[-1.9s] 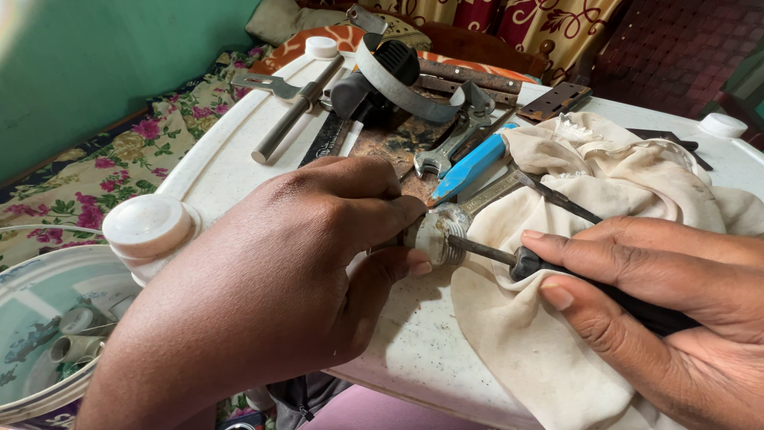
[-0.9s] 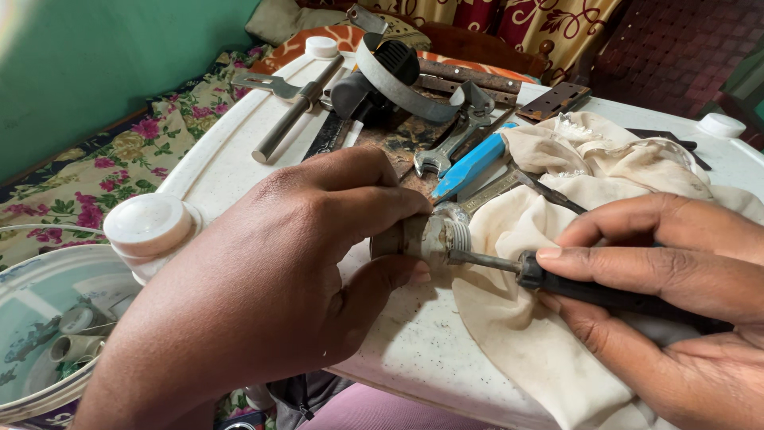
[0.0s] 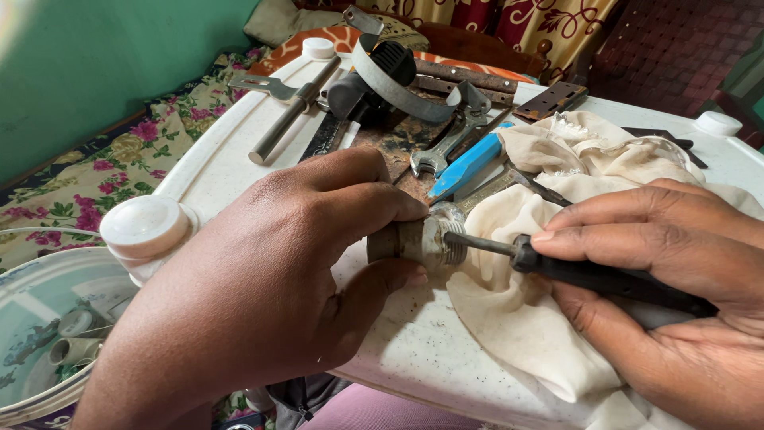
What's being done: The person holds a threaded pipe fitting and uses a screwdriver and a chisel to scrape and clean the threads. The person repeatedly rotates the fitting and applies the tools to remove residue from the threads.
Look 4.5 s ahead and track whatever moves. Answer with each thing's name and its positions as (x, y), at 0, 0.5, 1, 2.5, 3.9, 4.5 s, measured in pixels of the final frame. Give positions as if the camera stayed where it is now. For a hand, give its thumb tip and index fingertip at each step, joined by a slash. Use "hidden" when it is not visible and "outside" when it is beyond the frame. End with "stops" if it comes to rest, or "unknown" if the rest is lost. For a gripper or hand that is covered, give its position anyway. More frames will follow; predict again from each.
black-handled screwdriver: (578, 270) (565, 293) (573, 300) (575, 283) (562, 288) (574, 276)
left hand: (405, 279)/(408, 229) (402, 267)/(421, 223) (410, 277)/(418, 224) (400, 281)/(400, 232) (402, 274)/(396, 242) (403, 280)/(412, 231)
right hand: (543, 272)/(546, 238) (537, 300)/(524, 271) (540, 301)/(533, 265) (543, 292)/(541, 243) (534, 301)/(529, 262) (540, 283)/(536, 249)

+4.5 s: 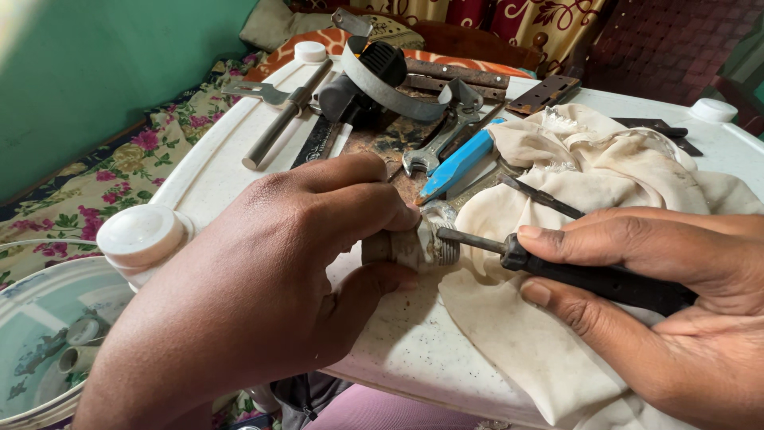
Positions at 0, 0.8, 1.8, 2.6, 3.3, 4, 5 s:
black-handled screwdriver: (566, 270) (571, 281) (565, 285) (567, 275) (558, 279) (549, 269) (596, 276)
left hand: (394, 279)/(401, 230) (392, 279)/(411, 227) (376, 281)/(381, 257) (377, 280)/(382, 249) (380, 283)/(396, 254) (377, 281)/(402, 252) (391, 280)/(399, 239)
right hand: (534, 278)/(527, 245) (542, 281)/(532, 247) (544, 308)/(522, 277) (539, 289)/(530, 254) (532, 284)/(524, 262) (539, 305)/(525, 266) (577, 292)/(558, 249)

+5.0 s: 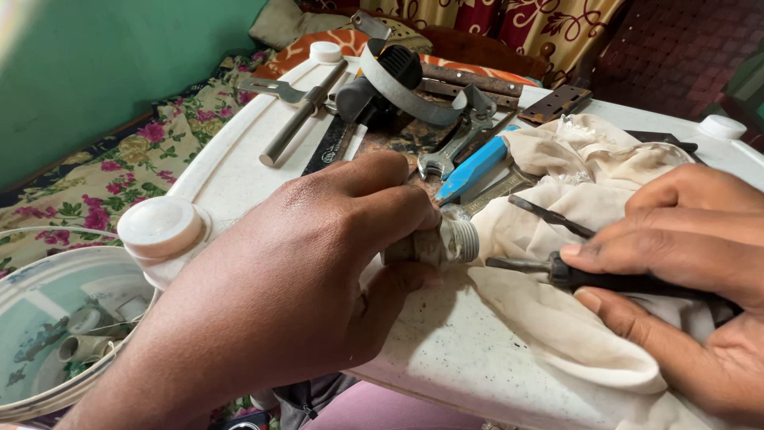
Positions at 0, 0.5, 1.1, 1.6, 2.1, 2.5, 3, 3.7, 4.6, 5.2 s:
threaded pipe fitting: (430, 242) (423, 236) (421, 237) (427, 236) (438, 239) (434, 239) (431, 236) (429, 221) (471, 154) (613, 176)
black-handled screwdriver: (609, 281) hidden hidden hidden hidden (542, 265) stops
left hand: (409, 276)/(418, 235) (421, 274)/(408, 243) (421, 274)/(411, 245) (420, 266)/(411, 240) (412, 265)/(405, 256) (419, 270)/(430, 229) (407, 271)/(442, 199) (412, 255)/(438, 188) (453, 192)/(493, 146) (564, 228)/(648, 157)
right hand: (588, 296)/(571, 252) (474, 274)/(455, 220) (467, 263)/(458, 226) (483, 226)/(457, 210) (504, 225)/(472, 208) (498, 191)/(501, 175) (505, 204)/(492, 178) (507, 197)/(503, 169) (583, 146)/(570, 133) (552, 252)/(537, 219)

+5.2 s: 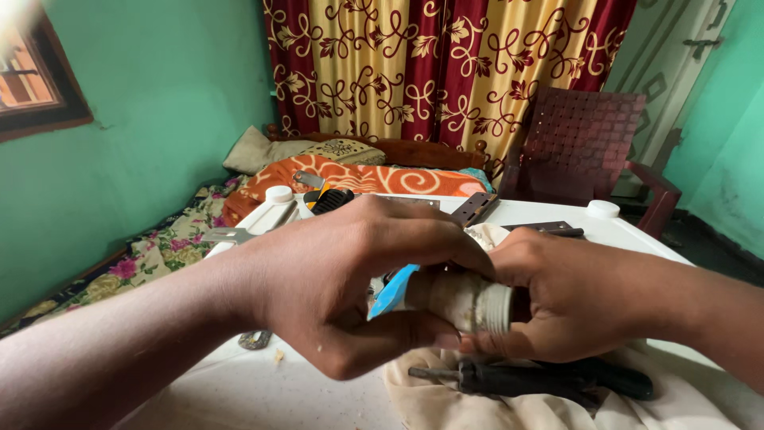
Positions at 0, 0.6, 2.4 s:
threaded pipe fitting: (460, 301) (474, 351) (454, 419)
left hand: (435, 347)/(478, 285) (427, 389)/(483, 330) outside
right hand: (468, 349)/(459, 316) (493, 338)/(469, 316) unknown

